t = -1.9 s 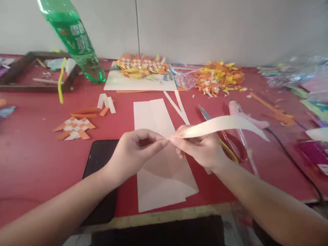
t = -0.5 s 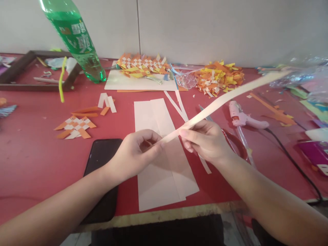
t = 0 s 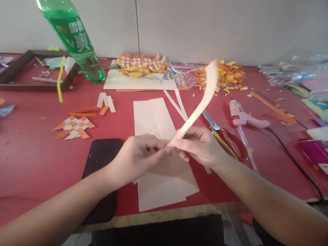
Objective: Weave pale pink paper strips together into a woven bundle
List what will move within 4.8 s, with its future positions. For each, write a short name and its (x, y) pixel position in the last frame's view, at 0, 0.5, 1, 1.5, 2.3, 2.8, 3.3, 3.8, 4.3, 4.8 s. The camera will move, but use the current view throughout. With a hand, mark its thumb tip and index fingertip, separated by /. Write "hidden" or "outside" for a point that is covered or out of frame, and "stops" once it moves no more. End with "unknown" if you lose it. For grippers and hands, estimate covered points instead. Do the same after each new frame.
long pale pink paper strip: (194, 118) (197, 119) (184, 129) (181, 134) (171, 143) (167, 152) (165, 151) (155, 167) (150, 176) (148, 180)
right hand: (173, 142)/(173, 146) (176, 139)/(179, 145) (171, 146)/(173, 150) (174, 141)/(180, 146) (171, 146)/(174, 150) (172, 139)/(178, 146) (176, 135)/(180, 141) (173, 140)/(175, 145) (171, 146)/(172, 149) (171, 146)/(172, 150)

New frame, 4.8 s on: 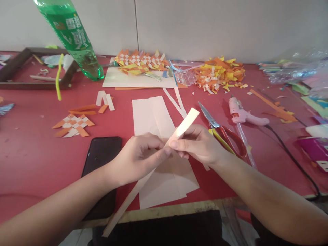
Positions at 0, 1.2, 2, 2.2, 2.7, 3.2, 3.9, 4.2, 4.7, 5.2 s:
long pale pink paper strip: (147, 177) (139, 186) (136, 188) (135, 187) (135, 180) (149, 162) (182, 170) (193, 163) (191, 182) (193, 184)
left hand: (171, 150)/(171, 158) (173, 152)/(176, 166) (174, 157)/(179, 171) (173, 154)/(175, 167) (170, 150)/(174, 165) (155, 126)/(153, 122) (164, 135)/(159, 137) (152, 121)/(146, 125) (169, 144)/(162, 144) (169, 147)/(166, 150)
right hand: (170, 143)/(171, 147) (173, 141)/(178, 146) (181, 136)/(189, 140) (179, 134)/(187, 139) (187, 119)/(189, 126) (179, 121)/(172, 125) (166, 150)/(173, 150) (175, 149)/(183, 150) (168, 139)/(168, 140) (168, 144)/(170, 146)

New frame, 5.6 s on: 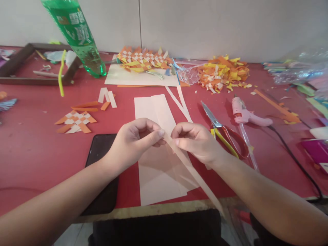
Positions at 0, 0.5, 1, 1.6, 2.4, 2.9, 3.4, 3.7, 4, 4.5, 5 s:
long pale pink paper strip: (189, 166) (183, 153) (180, 155) (163, 131) (146, 117) (113, 106) (188, 149) (196, 154) (196, 159) (196, 162) (196, 184)
left hand: (166, 131)/(161, 135) (142, 112)/(140, 118) (175, 151)/(168, 149) (149, 114)/(148, 123) (155, 119)/(153, 125) (123, 102)/(116, 109) (178, 150)/(175, 145) (159, 124)/(152, 101) (154, 121)/(153, 106) (153, 122)/(155, 115) (170, 140)/(170, 141)
right hand: (173, 141)/(174, 141) (175, 141)/(177, 142) (172, 142)/(175, 144) (175, 140)/(179, 141) (174, 141)/(177, 142) (192, 133)/(196, 133) (177, 125)/(178, 139) (182, 137)/(192, 153) (179, 143)/(191, 159) (179, 144)/(192, 159) (170, 145)/(171, 149)

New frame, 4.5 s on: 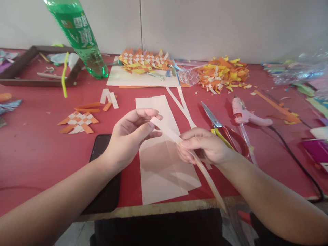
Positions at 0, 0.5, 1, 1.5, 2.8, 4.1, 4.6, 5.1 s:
long pale pink paper strip: (197, 161) (198, 183) (190, 188) (190, 194) (191, 193) (190, 190) (186, 191) (188, 192)
left hand: (155, 122)/(156, 115) (171, 139)/(172, 140) (173, 138)/(168, 143) (172, 140)/(168, 148) (171, 138)/(169, 145) (168, 135)/(164, 142) (170, 138)/(168, 145) (169, 135)/(165, 144)
right hand: (180, 144)/(193, 159) (172, 145)/(173, 149) (170, 134)/(170, 139) (170, 140)/(174, 143) (171, 141)/(174, 144) (173, 136)/(181, 143) (172, 138)/(181, 148) (174, 137)/(180, 145)

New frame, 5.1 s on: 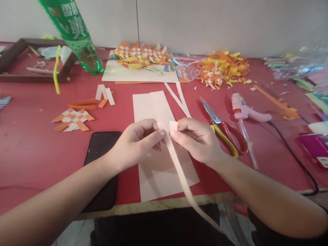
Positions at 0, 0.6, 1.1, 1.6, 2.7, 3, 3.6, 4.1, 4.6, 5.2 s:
long pale pink paper strip: (187, 189) (185, 184) (180, 179) (182, 173) (174, 165) (175, 160) (173, 154) (174, 151) (171, 148) (172, 145)
left hand: (167, 132)/(163, 140) (169, 134)/(164, 141) (172, 136)/(169, 146) (168, 131)/(164, 141) (171, 138)/(170, 148) (170, 134)/(166, 145) (172, 140)/(174, 149) (173, 137)/(172, 149) (171, 134)/(169, 143) (173, 138)/(176, 150)

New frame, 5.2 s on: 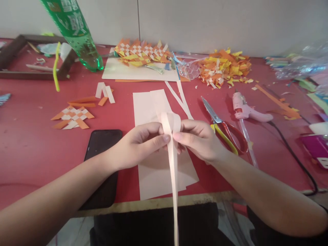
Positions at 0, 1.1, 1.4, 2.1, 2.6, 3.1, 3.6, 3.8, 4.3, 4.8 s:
long pale pink paper strip: (172, 143) (169, 135) (169, 136) (167, 130) (166, 128) (165, 126) (164, 123) stops
left hand: (173, 137)/(176, 148) (172, 137)/(174, 150) (171, 135)/(172, 148) (170, 134)/(165, 146) (173, 141)/(165, 151) (175, 142)/(171, 151) (170, 135)/(166, 146) (174, 138)/(169, 149) (173, 140)/(167, 153) (174, 145)/(169, 157)
right hand: (173, 134)/(174, 142) (170, 137)/(178, 146) (172, 132)/(181, 143) (171, 135)/(181, 146) (171, 138)/(180, 148) (173, 130)/(180, 140) (171, 133)/(180, 144) (173, 130)/(182, 142) (172, 139)/(181, 149) (174, 137)/(183, 150)

